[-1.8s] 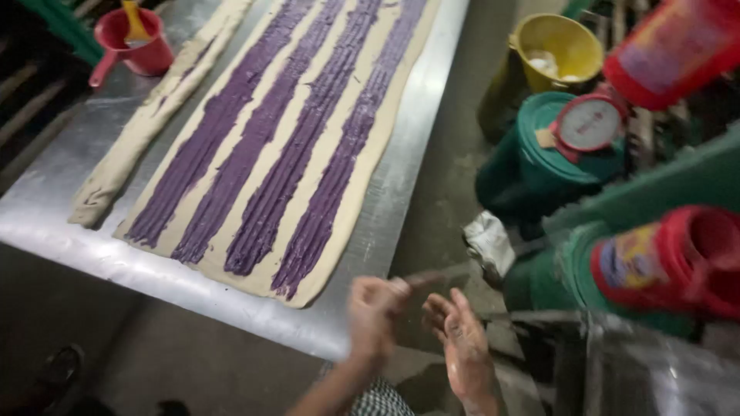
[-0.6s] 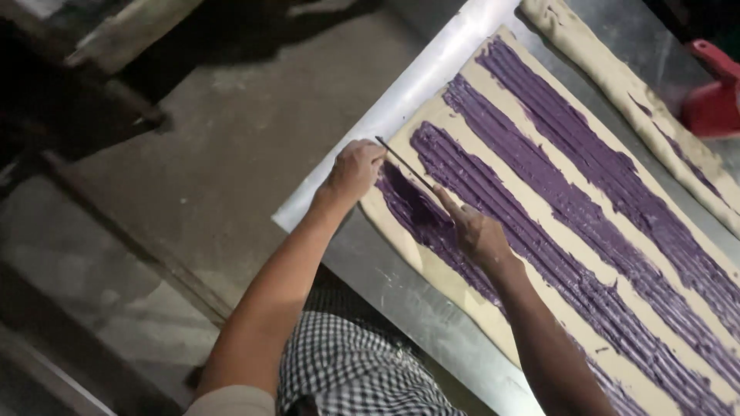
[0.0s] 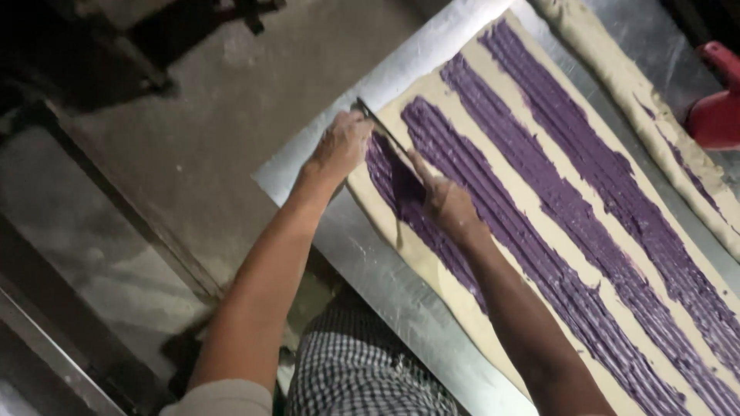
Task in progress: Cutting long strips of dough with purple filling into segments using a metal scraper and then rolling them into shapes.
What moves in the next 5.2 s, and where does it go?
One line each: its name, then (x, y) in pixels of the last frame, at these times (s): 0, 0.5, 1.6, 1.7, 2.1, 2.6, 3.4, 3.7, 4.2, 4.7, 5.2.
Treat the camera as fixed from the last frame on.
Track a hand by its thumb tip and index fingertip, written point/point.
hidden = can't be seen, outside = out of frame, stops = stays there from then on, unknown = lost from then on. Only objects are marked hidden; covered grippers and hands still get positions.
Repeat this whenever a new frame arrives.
long metal spatula with wooden handle: (395, 143) (420, 161) (435, 149) (437, 149) (448, 135) (464, 155) (479, 162) (482, 173) (507, 186) (530, 236) (536, 237)
left hand: (366, 132)/(369, 132) (337, 156)/(335, 135) (314, 304)/(297, 290) (316, 304)/(298, 289) (312, 319)/(291, 306) (330, 304)/(309, 288) (329, 318)/(310, 304) (337, 316)/(317, 301) (336, 336)/(316, 320) (349, 349)/(329, 332) (365, 387)/(344, 370)
right hand: (431, 193)/(416, 150) (455, 202)/(432, 159) (463, 206)/(453, 154) (473, 198)/(455, 153) (480, 183)/(465, 142) (503, 200)/(480, 159) (515, 202)/(499, 170) (516, 226)/(501, 181) (537, 239)/(526, 196) (564, 290)/(551, 245) (574, 278)/(545, 234)

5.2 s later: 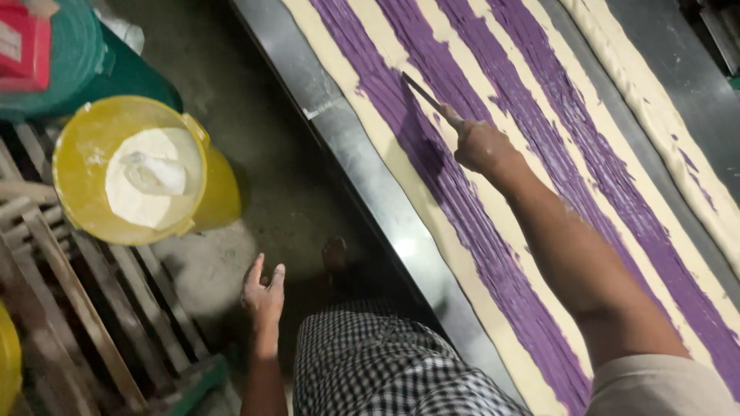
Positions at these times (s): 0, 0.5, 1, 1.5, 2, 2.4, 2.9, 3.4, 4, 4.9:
long metal spatula with wooden handle: (435, 104) (471, 148) (501, 182) (587, 306) outside outside outside outside outside outside
left hand: (280, 268)/(262, 254) (289, 313)/(269, 300) (304, 346)/(281, 330) outside outside outside outside outside outside outside
right hand: (470, 144)/(444, 102) (492, 197)/(484, 150) (525, 231)/(518, 186) (615, 360)/(601, 311) outside outside outside outside outside outside

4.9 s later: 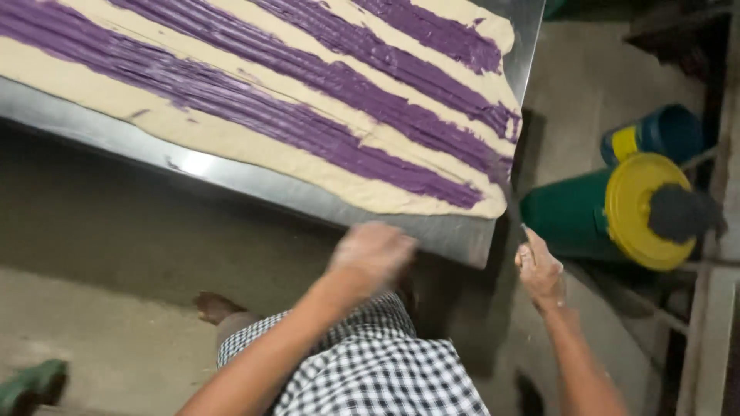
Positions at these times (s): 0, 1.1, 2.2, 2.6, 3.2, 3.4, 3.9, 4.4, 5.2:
long metal spatula with wooden handle: (513, 208) (467, 180) (536, 180) (487, 165) (346, 75) (263, 22) outside outside outside
long dough strip with purple filling: (237, 110) (328, 122) (346, 126) hidden hidden hidden hidden hidden hidden
left hand: (400, 257)/(407, 244) (471, 191)/(468, 185) (473, 180)/(471, 174) (473, 218)/(466, 205) (153, 323)/(170, 295) outside/(1, 324) outside unknown
right hand: (528, 251)/(526, 229) (506, 223)/(493, 191) (542, 225)/(546, 196) (489, 212)/(485, 212) unknown

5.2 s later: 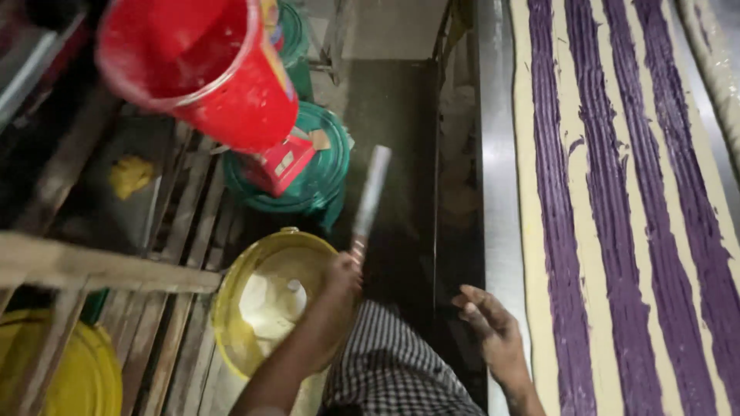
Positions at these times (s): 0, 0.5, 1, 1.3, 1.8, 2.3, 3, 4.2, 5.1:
long metal spatula with wooden handle: (368, 210) (281, 221) hidden hidden hidden hidden hidden hidden hidden
long dough strip with purple filling: (555, 208) (555, 208) (555, 208) (555, 208) (555, 208) (404, 159) (405, 144) (411, 155) (414, 148)
left hand: (354, 265)/(357, 267) (279, 257)/(284, 260) unknown
right hand: (468, 309)/(465, 292) (449, 282)/(443, 274) (405, 197)/(400, 201) (408, 165)/(406, 162) (441, 138)/(444, 138) (427, 80)/(430, 69) (410, 71)/(407, 64) (393, 85)/(402, 68) (396, 79)/(403, 65)

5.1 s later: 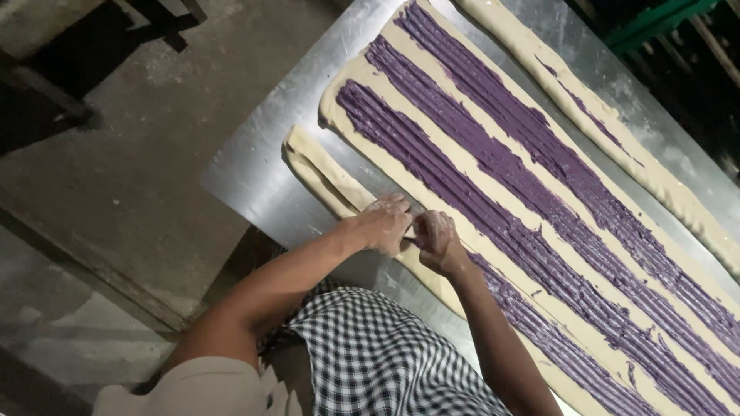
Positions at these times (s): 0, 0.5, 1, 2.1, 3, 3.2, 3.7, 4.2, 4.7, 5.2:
long dough strip with purple filling: (491, 289) (426, 276) (442, 278) (516, 297) (544, 310) (543, 311) (558, 317) (570, 328) (588, 331) (588, 338)
left hand: (396, 252)/(403, 222) (387, 242)/(389, 226) (406, 260)/(411, 244) (451, 274)/(449, 256) (482, 288)/(479, 266) (483, 291)/(482, 267) (479, 287)/(479, 265) (496, 300)/(496, 282) (515, 304)/(515, 282) (503, 298)/(502, 278)
right hand: (422, 240)/(420, 223) (411, 234)/(413, 218) (434, 251)/(434, 227) (474, 264)/(476, 224) (496, 280)/(505, 232) (503, 282)/(513, 235) (509, 281)/(509, 231) (516, 291)/(526, 244) (546, 293)/(548, 249) (539, 298)/(536, 245)

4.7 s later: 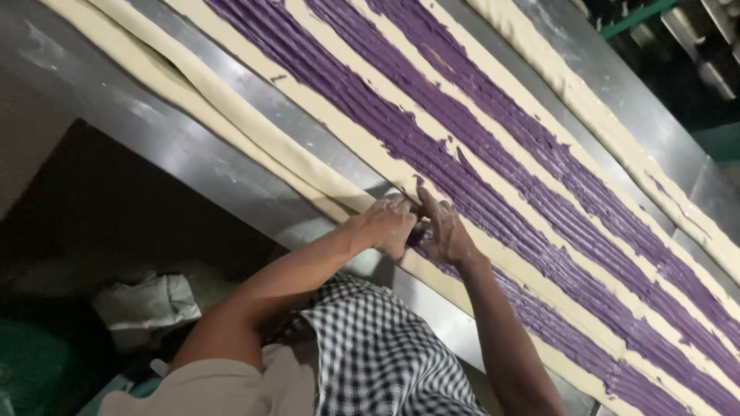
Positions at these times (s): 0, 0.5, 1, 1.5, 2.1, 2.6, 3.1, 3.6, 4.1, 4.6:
long dough strip with purple filling: (414, 248) (404, 248) (402, 243) (410, 247) (431, 270) (455, 276) (452, 261) (468, 274) (476, 284) (476, 282)
left hand: (397, 249)/(401, 229) (385, 244)/(388, 226) (381, 233)/(385, 216) (391, 241)/(401, 220) (415, 271)/(419, 250) (430, 278)/(437, 258) (424, 254)/(438, 233) (447, 267)/(453, 243) (453, 275)/(461, 259) (452, 281)/(464, 263)
right hand: (424, 235)/(423, 191) (415, 240)/(409, 188) (417, 238)/(412, 184) (428, 242)/(420, 189) (431, 256)/(441, 214) (465, 266)/(465, 224) (484, 259)/(468, 207) (501, 267)/(483, 217) (505, 276)/(491, 231) (490, 274)/(492, 231)

